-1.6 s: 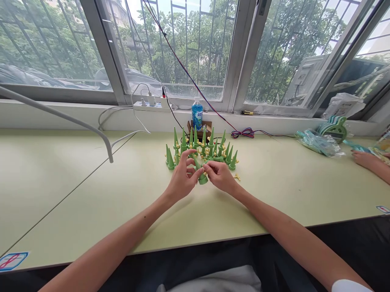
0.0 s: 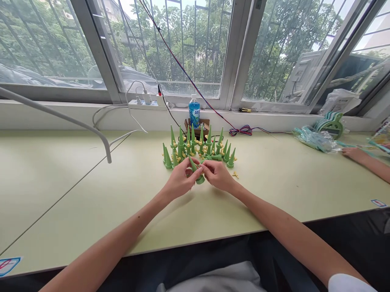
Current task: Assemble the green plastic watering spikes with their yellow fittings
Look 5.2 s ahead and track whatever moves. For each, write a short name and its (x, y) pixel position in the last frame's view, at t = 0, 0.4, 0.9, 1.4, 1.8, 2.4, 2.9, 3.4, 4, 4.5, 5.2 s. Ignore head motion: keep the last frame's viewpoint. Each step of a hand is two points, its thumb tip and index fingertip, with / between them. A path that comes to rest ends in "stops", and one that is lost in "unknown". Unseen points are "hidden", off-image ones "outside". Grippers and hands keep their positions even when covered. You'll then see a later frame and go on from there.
small yellow fitting: (203, 175) hidden hidden hidden (206, 167) (205, 171) (204, 173) (204, 173) (204, 174) (203, 170) (201, 168)
left hand: (204, 169)/(200, 168) (205, 170)/(200, 169) (203, 170)/(201, 169) (202, 172)/(206, 165) (193, 157)/(196, 163) (203, 171)/(196, 177) (204, 167)/(196, 177) (204, 173)/(195, 179) (206, 170)/(196, 176) (202, 164)/(201, 171) (203, 167)/(198, 179)
right hand: (201, 166)/(205, 175) (200, 166)/(206, 176) (200, 166)/(206, 175) (201, 165)/(208, 175) (204, 159)/(208, 169) (204, 162)/(210, 172) (203, 165)/(210, 175) (202, 164)/(210, 173) (202, 164)/(210, 174) (202, 161)/(207, 171) (195, 175)/(207, 176)

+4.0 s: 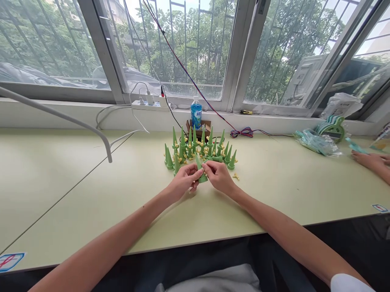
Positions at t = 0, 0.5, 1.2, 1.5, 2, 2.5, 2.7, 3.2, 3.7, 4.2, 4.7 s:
small yellow fitting: (205, 174) (204, 171) (202, 169) (201, 170) (201, 168) (202, 169) (202, 169) (203, 169) (202, 168) (203, 165) (202, 169)
left hand: (207, 170)/(197, 177) (204, 165)/(202, 172) (204, 167)/(198, 179) (203, 169)/(202, 180) (203, 166)/(200, 178) (203, 166)/(201, 179) (204, 167)/(203, 179) (204, 166)/(206, 178) (202, 164)/(202, 178) (204, 166)/(205, 171) (204, 165)/(205, 172)
right hand: (203, 165)/(211, 175) (204, 162)/(208, 172) (196, 175)/(207, 177) (195, 177)/(207, 179) (195, 174)/(207, 176) (195, 174)/(209, 179) (195, 175)/(210, 179) (195, 174)/(210, 180) (195, 174)/(210, 178) (198, 170)/(210, 176) (202, 164)/(207, 174)

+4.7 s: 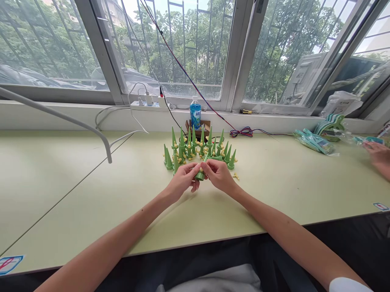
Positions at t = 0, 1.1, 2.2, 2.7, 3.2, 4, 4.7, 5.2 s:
green plastic watering spike: (202, 170) (201, 170) (200, 180) stops
small yellow fitting: (201, 170) (204, 172) (205, 182) stops
left hand: (203, 165)/(205, 172) (207, 174)/(206, 166) (206, 189)/(204, 179) (207, 182)/(204, 176) (196, 172)/(197, 170) (195, 170)/(190, 161) (198, 172)/(189, 176) (198, 173)/(189, 179)
right hand: (201, 164)/(207, 175) (203, 161)/(211, 173) (204, 161)/(212, 173) (204, 161)/(211, 172) (207, 161)/(209, 166) (207, 165)/(207, 168) (205, 167)/(207, 170) (205, 168)/(205, 172)

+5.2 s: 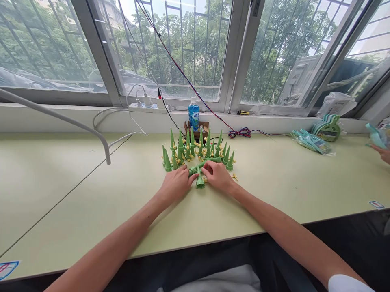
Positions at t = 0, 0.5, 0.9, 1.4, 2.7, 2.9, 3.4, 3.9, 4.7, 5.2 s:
left hand: (197, 174)/(188, 180) (198, 174)/(187, 180) (197, 174)/(189, 176) (197, 174)/(188, 176) (198, 170)/(191, 170) (197, 169)/(189, 174) (197, 169)/(188, 176) (197, 169)/(188, 174) (196, 169)/(188, 177) (194, 169)/(188, 181)

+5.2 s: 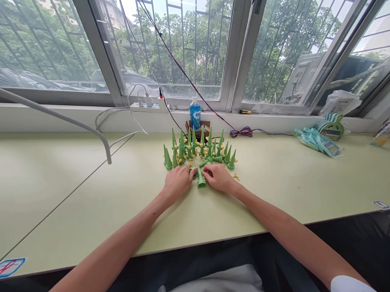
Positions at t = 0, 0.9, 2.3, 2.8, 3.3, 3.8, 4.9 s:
green plastic watering spike: hidden (194, 175) (195, 171) (194, 172) (197, 168) (199, 166) (197, 161)
left hand: (196, 168)/(189, 180) (194, 169)/(190, 180) (193, 177)/(199, 169) (193, 177)/(197, 169) (199, 172)/(202, 164) (201, 170)/(204, 163) (199, 167)/(199, 156)
right hand: (203, 173)/(204, 177) (203, 173)/(204, 177) (210, 157)/(212, 166) (206, 161)/(208, 168) stops

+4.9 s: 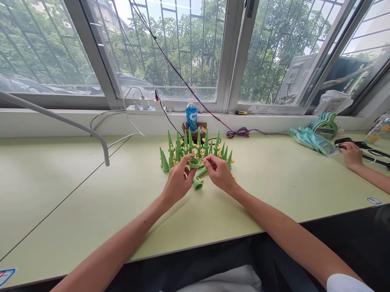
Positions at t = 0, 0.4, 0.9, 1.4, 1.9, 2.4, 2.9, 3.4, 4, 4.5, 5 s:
green plastic watering spike: (194, 163) (193, 167) (195, 171) stops
small yellow fitting: (202, 162) (202, 164) (201, 168) (201, 171) hidden hidden hidden (202, 172) stops
left hand: (196, 169)/(196, 158) (193, 171)/(197, 167) (194, 174)/(198, 171) stops
right hand: (204, 160)/(204, 167) (204, 161)/(204, 167) (201, 164)/(201, 170) (200, 166)/(201, 172) (200, 165)/(203, 174) (200, 165)/(203, 175) stops

